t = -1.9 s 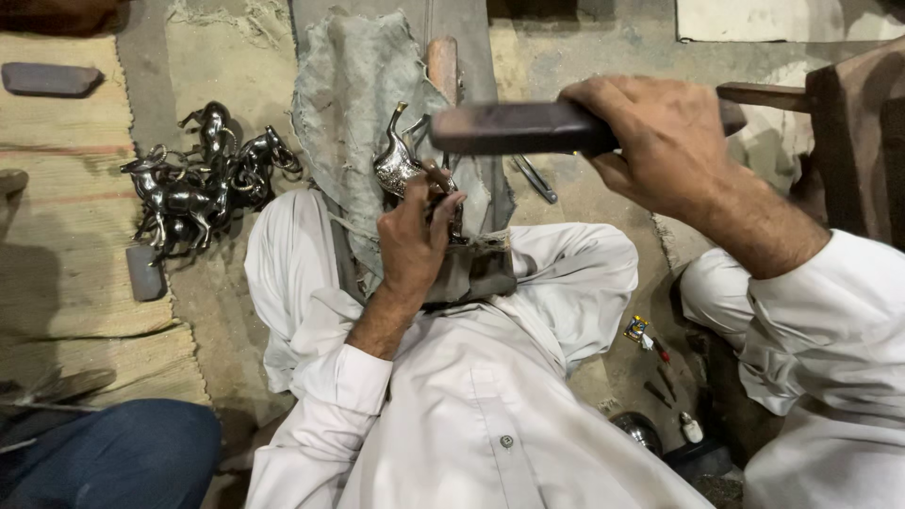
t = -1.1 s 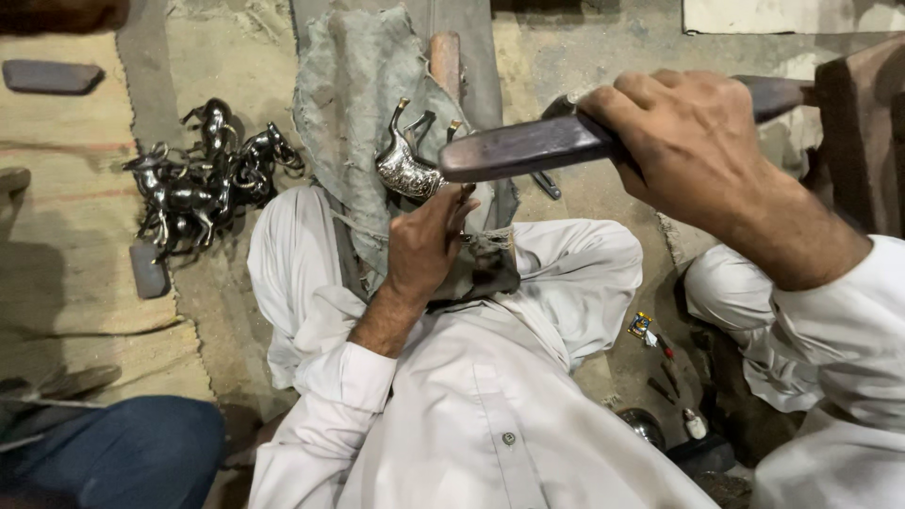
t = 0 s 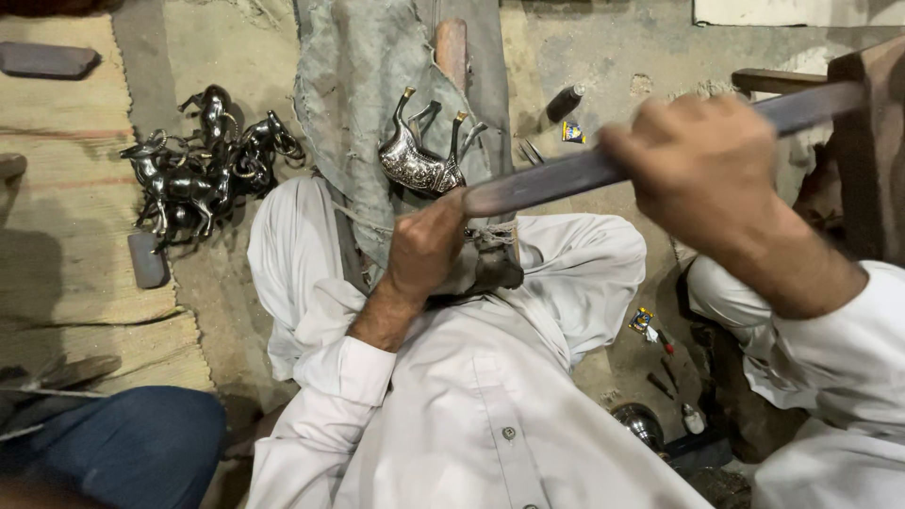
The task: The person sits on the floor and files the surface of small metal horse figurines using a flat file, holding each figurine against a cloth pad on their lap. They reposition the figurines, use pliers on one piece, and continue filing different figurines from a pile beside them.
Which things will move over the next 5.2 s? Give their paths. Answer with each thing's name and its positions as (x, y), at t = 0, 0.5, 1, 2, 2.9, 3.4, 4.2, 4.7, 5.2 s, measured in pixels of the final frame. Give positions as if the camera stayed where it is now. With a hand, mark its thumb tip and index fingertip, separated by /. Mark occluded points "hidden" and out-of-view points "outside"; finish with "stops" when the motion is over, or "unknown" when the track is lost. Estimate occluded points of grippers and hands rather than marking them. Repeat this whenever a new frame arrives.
dark wooden striking bar: (665, 150) (649, 160) (651, 152) (626, 122) (642, 132) (610, 148) (627, 118) (637, 131) (644, 137)
small metal chisel: hidden hidden (466, 199) (463, 186) (467, 188) (417, 156) (465, 173) stops
left hand: (459, 212)/(462, 187) (450, 224)/(466, 200) (462, 210)/(463, 179) (460, 200)/(460, 169) (458, 209)/(466, 177) (449, 188)/(438, 159) (471, 207)/(461, 166) (473, 207)/(469, 167) (470, 209)/(469, 167)
right hand: (632, 147)/(616, 141) (617, 157)/(607, 142) (632, 153)/(623, 132) (621, 129)/(601, 98) (627, 147)/(610, 116) (622, 167)/(606, 124) (623, 131)/(610, 94) (633, 134)/(615, 109) (640, 151)/(622, 114)

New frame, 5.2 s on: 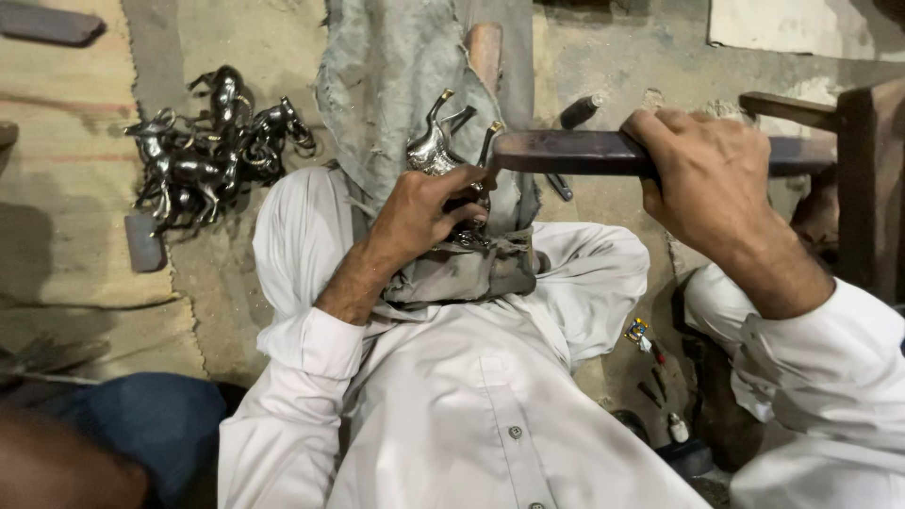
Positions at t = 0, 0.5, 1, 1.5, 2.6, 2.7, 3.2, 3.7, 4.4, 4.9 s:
dark wooden striking bar: (662, 154) (660, 155) (632, 159) (660, 146) (671, 160) (646, 145) (643, 146) (618, 176) (638, 128) (649, 103)
small metal chisel: (486, 181) (486, 181) (448, 173) (484, 202) (480, 195) (481, 194) (478, 189) (427, 164) (443, 183) (449, 179)
left hand: (484, 212)/(486, 171) (480, 215)/(480, 175) (467, 201)/(457, 171) (485, 217)/(485, 188) (484, 215)/(479, 183) (481, 213)/(478, 180) (477, 211)/(479, 177) (449, 193)/(437, 162) (465, 192)/(458, 169) (471, 188)/(456, 165)
right hand: (656, 167)/(643, 130) (653, 169)/(635, 133) (634, 180)/(629, 143) (646, 155)/(654, 122) (660, 172)/(647, 137) (644, 169)/(649, 133) (644, 170)/(640, 126) (609, 203)/(613, 164) (607, 121)/(575, 106) (621, 100)/(589, 90)

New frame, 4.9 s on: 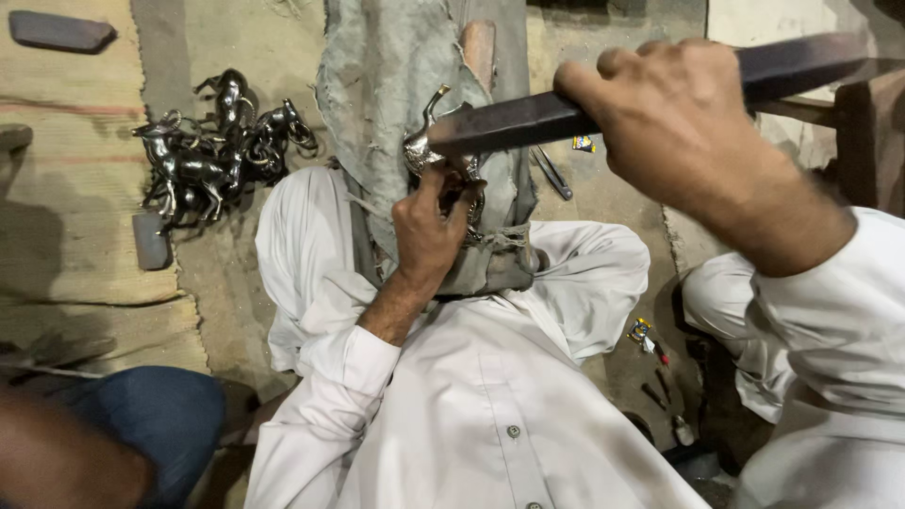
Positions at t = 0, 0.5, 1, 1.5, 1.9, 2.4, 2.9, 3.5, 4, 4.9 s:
dark wooden striking bar: (643, 96) (630, 110) (658, 106) (652, 125) (643, 125) (658, 143) (641, 133) (550, 207) (522, 215) (545, 200)
small metal chisel: (448, 177) (453, 172) (469, 176) (475, 185) (480, 182) (479, 194) (483, 188) (390, 157) (393, 161) (377, 178)
thin grey cord: (491, 238) (491, 238) (491, 238) (491, 238) (491, 238) (491, 238) (491, 238) (491, 238) (491, 238) (465, 225)
left hand: (470, 185)/(455, 162) (472, 190)/(461, 174) (473, 192)/(466, 162) (480, 200)/(474, 170) (484, 199)/(476, 171) (481, 203)/(476, 172) (482, 208)/(479, 180) (427, 179)/(405, 156) (427, 181)/(406, 156) (411, 187)/(391, 174)
right hand: (616, 94)/(584, 85) (616, 133)/(598, 94) (633, 109)/(616, 91) (639, 135)/(614, 103) (634, 133)/(621, 100) (642, 149)/(628, 123) (632, 149)/(633, 117) (520, 231)/(540, 197) (487, 241)/(506, 216) (508, 222)/(520, 209)

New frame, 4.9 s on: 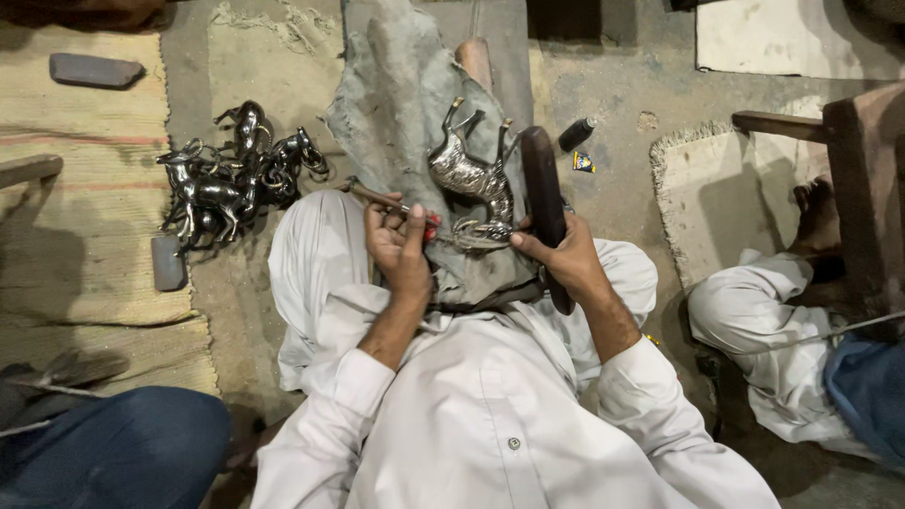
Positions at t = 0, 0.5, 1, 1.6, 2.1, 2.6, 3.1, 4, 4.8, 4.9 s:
dark wooden striking bar: (549, 218) (528, 178) (488, 185) (515, 196) (547, 213) (533, 208) (462, 153) (451, 154) stops
small metal chisel: (385, 199) (438, 223) (400, 231) (423, 103) (344, 142) (418, 210) (330, 134) (376, 236) hidden hidden
engraved metal animal figurine: (471, 175) (463, 181) (422, 199) (433, 190) (419, 190) (419, 190) (415, 188) (430, 177) stops
thin grey cord: (471, 242) (479, 246) (459, 257) (465, 251) (473, 247) (471, 245) stops
left hand: (418, 208)/(399, 196) (456, 247)/(448, 223) (416, 257)/(410, 234) (441, 129)/(424, 103) (383, 168)/(363, 142) (422, 205)/(423, 191) (377, 141)/(346, 121) (396, 231)/(391, 219) (388, 182)/(391, 165) (360, 151)/(371, 133)
right hand: (513, 240)/(524, 227) (491, 200)/(505, 182) (461, 218)/(487, 196) (491, 215)/(497, 209) (534, 229)/(526, 213) (518, 241)/(528, 205) (448, 184)/(461, 148) (424, 196)/(449, 145) (428, 191)/(451, 152) (427, 193)/(453, 160)

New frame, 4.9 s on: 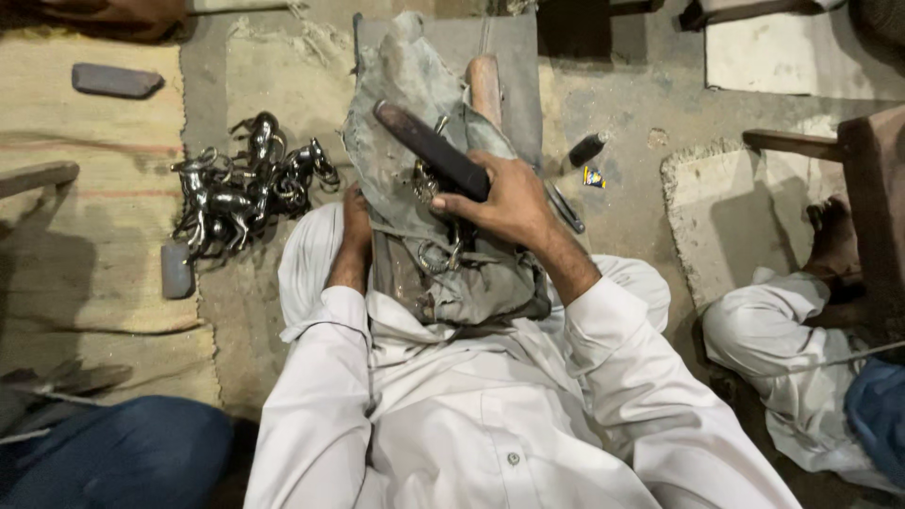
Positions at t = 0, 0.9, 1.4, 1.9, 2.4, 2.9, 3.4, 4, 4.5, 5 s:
dark wooden striking bar: (458, 168) (457, 170) (454, 172) (448, 182) (496, 242) (514, 238) (552, 210) (533, 203) (450, 236) (482, 230)
small metal chisel: hidden (422, 228) (427, 246) (426, 265) (419, 229) (422, 253) (430, 154) (444, 130) (443, 124) (444, 142)
engraved metal animal figurine: (437, 192) (437, 198) (436, 207) (433, 213) (446, 222) (446, 222) (446, 222) (445, 200) (440, 194) (442, 224)
thin grey cord: (475, 257) (477, 257) (466, 258) (452, 259) (464, 254) (464, 242) (479, 187) (471, 171) (466, 162) (456, 170)
left hand: (371, 164)/(382, 146) (427, 229)/(418, 215) (438, 228)/(418, 220) (445, 254)/(426, 243) (449, 232)/(434, 220) (432, 246)/(421, 229) (447, 167)/(433, 164) (444, 145)/(426, 138) (449, 141)/(427, 136) (455, 156)/(437, 147)
right hand: (438, 206)/(464, 174) (439, 217)/(460, 169) (435, 220)/(456, 180) (425, 223)/(454, 186) (482, 281)/(486, 239) (503, 263)/(509, 242) (520, 232)/(531, 217) (502, 226)/(514, 210) (438, 270)/(447, 167) (458, 262)/(474, 194)

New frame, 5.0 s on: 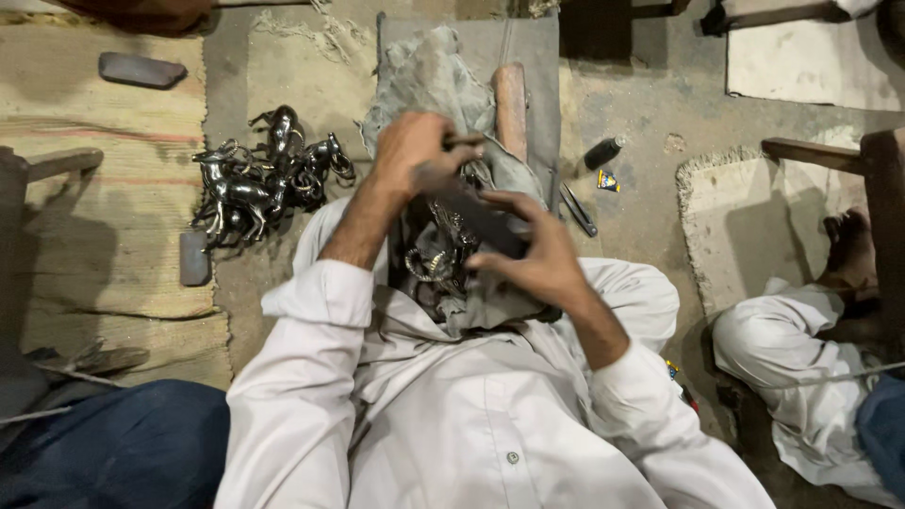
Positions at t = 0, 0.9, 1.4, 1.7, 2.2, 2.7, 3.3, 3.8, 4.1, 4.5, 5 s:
dark wooden striking bar: (495, 230) (558, 270) (556, 268) (556, 267) (557, 268) (557, 269) (553, 270) (555, 266) (587, 250) (579, 256) (624, 236)
small metal chisel: (460, 140) (352, 160) (298, 170) hidden hidden hidden hidden (364, 182) (311, 187) (446, 207) (466, 225)
thin grey cord: (472, 170) (456, 184) (426, 179) (447, 178) (451, 181) (451, 182) (450, 183) (447, 178) (456, 176) stops
left hand: (471, 154)/(453, 145) (406, 202)/(421, 188) (312, 175)/(307, 156) (399, 206)/(418, 193) (392, 149)/(411, 156) (414, 177)/(410, 178) (384, 157)/(405, 172) (366, 186)/(367, 162) (347, 207)/(328, 178) (459, 233)/(457, 208) (465, 240)/(473, 218)
right hand: (470, 261)/(488, 194) (536, 264)/(541, 268) (534, 261)/(539, 269) (534, 261)/(540, 268) (535, 263)/(540, 267) (534, 264)/(538, 268) (532, 264)/(536, 270) (532, 263)/(538, 268) (572, 267)/(558, 248) (565, 283)/(559, 258) (596, 243)/(600, 207)

